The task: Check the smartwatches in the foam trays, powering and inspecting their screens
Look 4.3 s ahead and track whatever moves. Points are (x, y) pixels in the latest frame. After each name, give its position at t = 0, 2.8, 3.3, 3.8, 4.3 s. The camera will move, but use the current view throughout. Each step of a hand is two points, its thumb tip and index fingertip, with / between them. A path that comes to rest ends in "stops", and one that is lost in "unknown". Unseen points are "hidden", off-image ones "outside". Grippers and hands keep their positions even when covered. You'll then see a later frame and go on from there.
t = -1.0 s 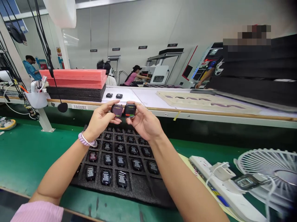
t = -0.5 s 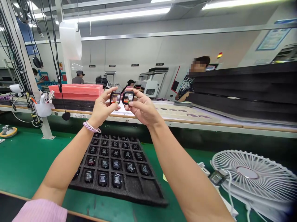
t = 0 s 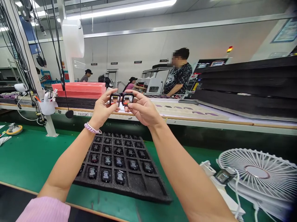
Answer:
black smartwatch: (115, 99) (98, 119) (113, 124) (115, 127) (115, 128)
black smartwatch: (128, 100) hidden (122, 126) (123, 128) (123, 129)
left hand: (120, 105)/(117, 90) (99, 122)/(99, 112) (116, 129)/(115, 118) (117, 128)/(117, 120) (117, 128)/(118, 121)

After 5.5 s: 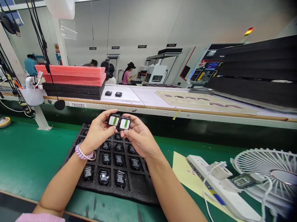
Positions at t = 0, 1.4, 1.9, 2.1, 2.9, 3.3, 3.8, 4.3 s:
black smartwatch: (114, 121) (112, 121) (114, 118) (114, 118) (113, 124) (115, 120) (116, 119) (108, 120)
black smartwatch: (125, 124) (128, 126) (127, 124) (127, 124) (130, 128) (130, 127) (131, 125) (122, 123)
left hand: (118, 127)/(117, 111) (115, 120)/(116, 113) (116, 126)/(116, 108) (116, 126)/(116, 108) (115, 117)/(115, 118) (113, 119)/(115, 110) (118, 126)/(117, 108) (116, 123)/(113, 112)
right hand: (122, 129)/(124, 116) (123, 124)/(124, 118) (121, 130)/(124, 117) (122, 130)/(125, 116) (128, 120)/(128, 121) (129, 119)/(128, 120) (133, 118)/(129, 118) (125, 123)/(123, 114)

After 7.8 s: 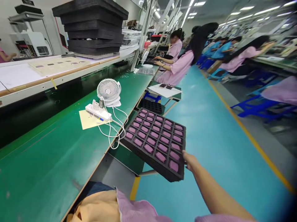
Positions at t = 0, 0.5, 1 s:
foam tray of purple smartwatches: (154, 139) (155, 138) (161, 143)
right hand: (180, 143)/(183, 143) (178, 140)/(174, 143) (187, 144)/(180, 146)

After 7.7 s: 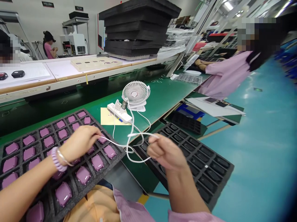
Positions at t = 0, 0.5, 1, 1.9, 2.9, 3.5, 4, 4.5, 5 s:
white charging cable: (119, 145) (73, 111) (84, 110) (81, 118) (84, 117) (83, 119) (83, 118) (85, 116) (83, 122)
white charging cable: (136, 160) (118, 156) (98, 131) (103, 133) (103, 132) (107, 134) (108, 135) (109, 134) (105, 137)
purple smartwatch: (12, 148) (12, 148) hidden hidden hidden (21, 149) (23, 149) stops
purple smartwatch: (82, 114) (82, 114) (82, 114) (82, 114) (82, 114) (92, 120) (95, 121) (95, 120) hidden
left hand: (102, 135)/(103, 139) outside/(4, 132) (21, 142)/(25, 142) (34, 146)/(35, 143) (27, 151)/(29, 152) (21, 143)/(26, 144) (24, 140)/(30, 146) (26, 139)/(30, 147) (24, 139)/(24, 141)
right hand: (155, 138)/(149, 144) (109, 125)/(110, 127) (79, 113)/(84, 115) (88, 115)/(94, 116) (90, 116)/(97, 118) (92, 118)/(94, 120) (94, 116)/(93, 120) (95, 115)/(94, 118) (86, 124)/(86, 126)

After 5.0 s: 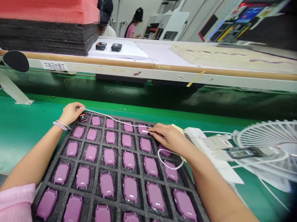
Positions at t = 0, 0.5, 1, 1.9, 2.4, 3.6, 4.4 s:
white charging cable: (146, 126) (139, 115) (140, 117) (139, 116) (142, 114) (152, 122) (155, 124)
white charging cable: (171, 168) (164, 164) (164, 159) (161, 164) (163, 146) outside outside
left hand: (87, 109)/(84, 110) (97, 124)/(97, 124) (98, 117)/(97, 117) (96, 114)/(95, 121) (110, 126)/(112, 128) (110, 115)/(109, 121) (116, 119)/(114, 123)
right hand: (150, 131)/(145, 133) (150, 124)/(144, 126) (148, 126)/(144, 128) (134, 124)/(131, 127) (133, 123)/(128, 123) (235, 156)/(224, 158) (171, 146)/(164, 144)

